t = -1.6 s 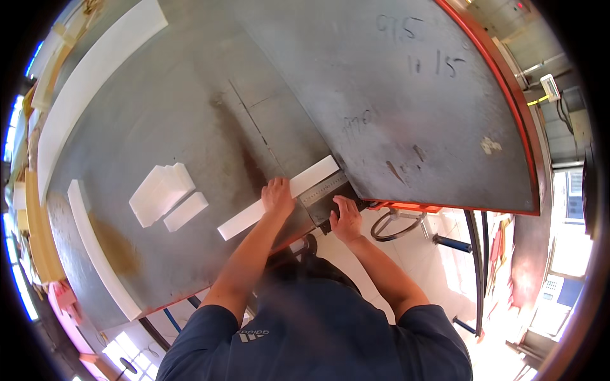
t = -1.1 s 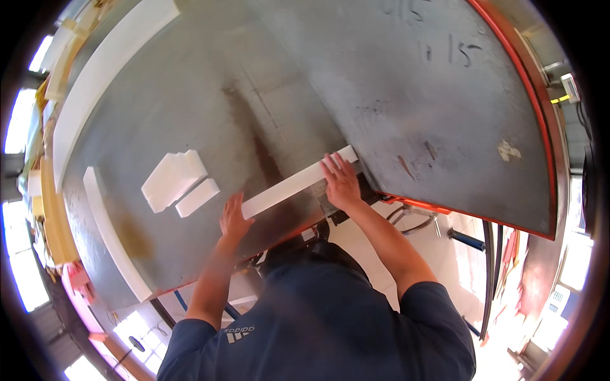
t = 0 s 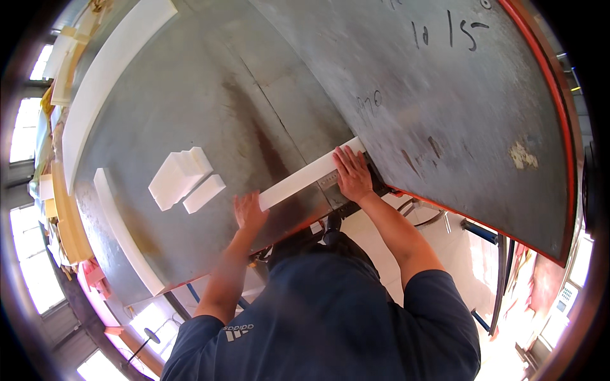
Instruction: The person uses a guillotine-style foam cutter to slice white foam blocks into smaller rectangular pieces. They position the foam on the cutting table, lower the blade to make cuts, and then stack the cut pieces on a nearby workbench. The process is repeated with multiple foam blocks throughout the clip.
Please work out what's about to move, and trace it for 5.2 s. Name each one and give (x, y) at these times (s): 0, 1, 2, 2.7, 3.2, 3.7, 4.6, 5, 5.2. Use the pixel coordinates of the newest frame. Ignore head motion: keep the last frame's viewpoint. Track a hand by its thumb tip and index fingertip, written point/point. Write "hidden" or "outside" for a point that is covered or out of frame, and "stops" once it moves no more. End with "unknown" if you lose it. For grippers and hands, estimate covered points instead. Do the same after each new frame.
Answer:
white foam strip: (309, 174) (302, 176) (294, 169) (298, 172) (277, 187) (252, 260) (294, 174) (321, 161) (318, 163)
white foam block: hidden hidden hidden hidden (335, 155) (282, 181) (202, 191) stops
gray metal sliding cutting table: (272, 114) (256, 112) (247, 99) (250, 100) (254, 96) (270, 115) stops
left hand: (265, 210)/(257, 192) (275, 203)/(261, 180) (269, 198)/(257, 175) (269, 198)/(257, 175) (273, 203)/(263, 187) (258, 275)/(242, 272) (289, 191)/(279, 175) (312, 173)/(293, 155) (276, 176)/(269, 172)

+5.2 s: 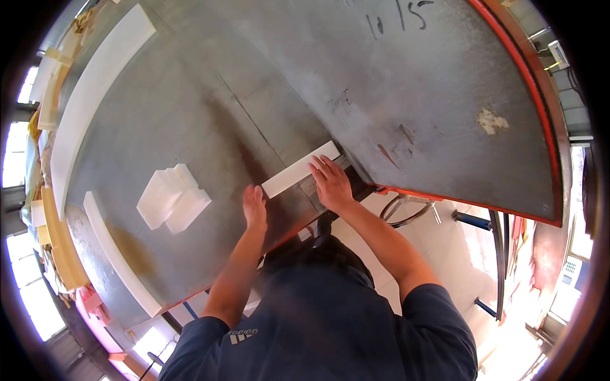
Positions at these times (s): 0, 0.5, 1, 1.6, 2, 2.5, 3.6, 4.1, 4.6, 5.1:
white foam strip: (300, 170) (306, 170) (305, 171) (308, 170) (308, 171) (310, 173) (306, 168) (302, 162) (308, 167) (317, 159)
gray metal sliding cutting table: (251, 129) (251, 129) (251, 129) (251, 129) (252, 130) (250, 135) (232, 124) (215, 116) (226, 117) (176, 110)
left hand: (260, 186)/(254, 184) (272, 188)/(269, 182) (274, 192)/(269, 187) (286, 199)/(269, 182) (287, 203)/(269, 181) (289, 206)/(275, 188) (278, 196)/(272, 181) (273, 191)/(264, 177) (280, 195)/(270, 180) (279, 270)/(260, 270)
right hand: (320, 181)/(312, 164) (322, 181)/(315, 161) (324, 182)/(317, 162) (327, 183)/(320, 162) (323, 184)/(319, 164) (323, 189)/(320, 167) (322, 181)/(319, 162) (320, 177)/(318, 157) (324, 180)/(320, 162) (326, 171)/(318, 153)

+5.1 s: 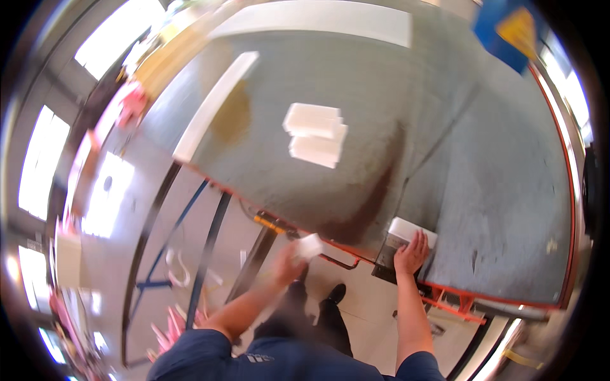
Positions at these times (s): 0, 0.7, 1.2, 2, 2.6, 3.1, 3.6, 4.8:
white foam strip: (413, 233) (340, 172) (320, 146) hidden hidden hidden hidden hidden
small white foam offcut: (308, 248) (161, 283) hidden hidden hidden hidden hidden hidden
stack of white foam blocks: (315, 130) (315, 130) (315, 130) (320, 142) (295, 151) (190, 257) outside hidden
left hand: (303, 259)/(296, 242) (172, 276)/(172, 282) (279, 236)/(278, 235) (315, 153)/(313, 172) (302, 174)/(281, 164) (217, 285)/(172, 272) outside unknown
right hand: (407, 246)/(419, 230) (350, 184)/(347, 158) (326, 156)/(320, 133) (320, 115)/(322, 129) (313, 132)/(302, 141) (207, 229)/(203, 238) outside unknown

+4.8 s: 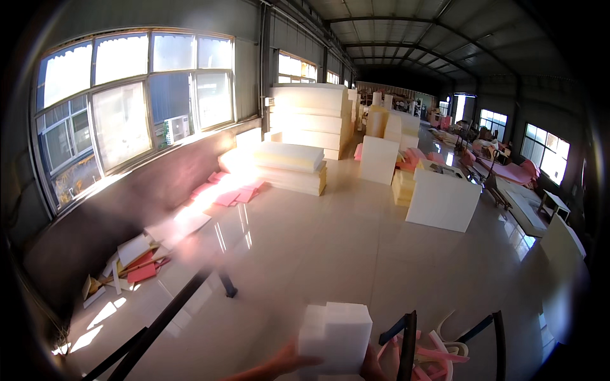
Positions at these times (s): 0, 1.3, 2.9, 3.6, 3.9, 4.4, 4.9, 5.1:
stack of white foam blocks: (335, 339) (444, 217) (469, 170) (449, 178) stops
left hand: (321, 361)/(320, 333) (439, 212)/(440, 204) (469, 164)/(467, 164) (448, 173)/(446, 178) stops
right hand: (365, 339)/(352, 329) (454, 226)/(448, 225) (476, 167)/(472, 171) (454, 175)/(451, 180) stops

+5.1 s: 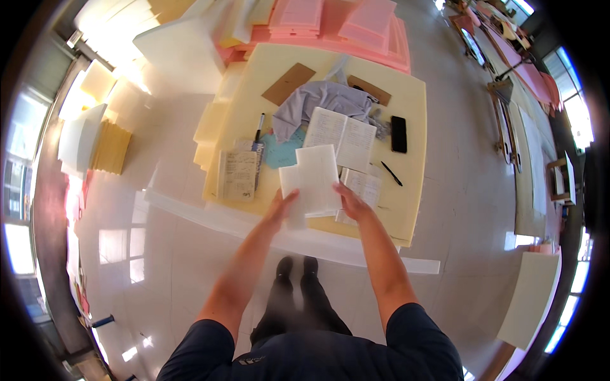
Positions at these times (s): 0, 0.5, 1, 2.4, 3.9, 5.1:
white foam blocks: hidden (333, 176) (406, 205) (392, 205) stops
left hand: (296, 189)/(293, 186) (294, 189)/(290, 187) (291, 189)/(289, 186) (290, 189)/(288, 187) (361, 210)/(349, 191) (391, 222)/(374, 212)
right hand: (335, 183)/(329, 177) (337, 185)/(334, 168) (409, 210)/(405, 200) (402, 208)/(411, 207) (414, 224)/(417, 215) (400, 218)/(402, 216)

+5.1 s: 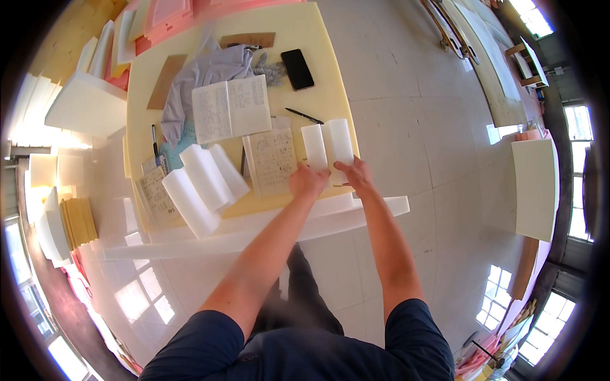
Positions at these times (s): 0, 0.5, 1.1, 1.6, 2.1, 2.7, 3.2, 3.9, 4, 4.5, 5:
stack of white foam blocks: (203, 186) (203, 186) (203, 186) (200, 182) (208, 178) (209, 182) (210, 181) (210, 181) (210, 181) (217, 177) (220, 179)
white foam block: hidden hidden hidden (191, 194) (354, 146) (346, 149) (346, 149) hidden hidden hidden hidden
white foam block: hidden hidden hidden hidden hidden (191, 197) (289, 176) (347, 147) (341, 145) (336, 152) (336, 152)
white foam block: hidden hidden hidden hidden hidden (204, 180) (204, 180) (204, 180) (204, 180) (204, 180) (226, 153)
left hand: (327, 171)/(304, 167) (323, 164)/(303, 156) (209, 211)/(177, 206) (221, 222)/(187, 208) (213, 194)/(179, 189) (214, 218)/(185, 202) (299, 229)/(269, 189) (183, 184)/(186, 186) (185, 186)/(194, 184) (202, 187)/(208, 188) (208, 188)/(207, 184)
right hand: (337, 163)/(342, 157) (338, 155)/(335, 156) (238, 190)/(243, 168) (201, 220)/(208, 186) (357, 145)/(358, 138) (365, 141)/(370, 139) (281, 193)/(308, 159) (355, 142)/(352, 140) (354, 142)/(352, 140) (259, 178)/(271, 149) (233, 182)/(243, 154)

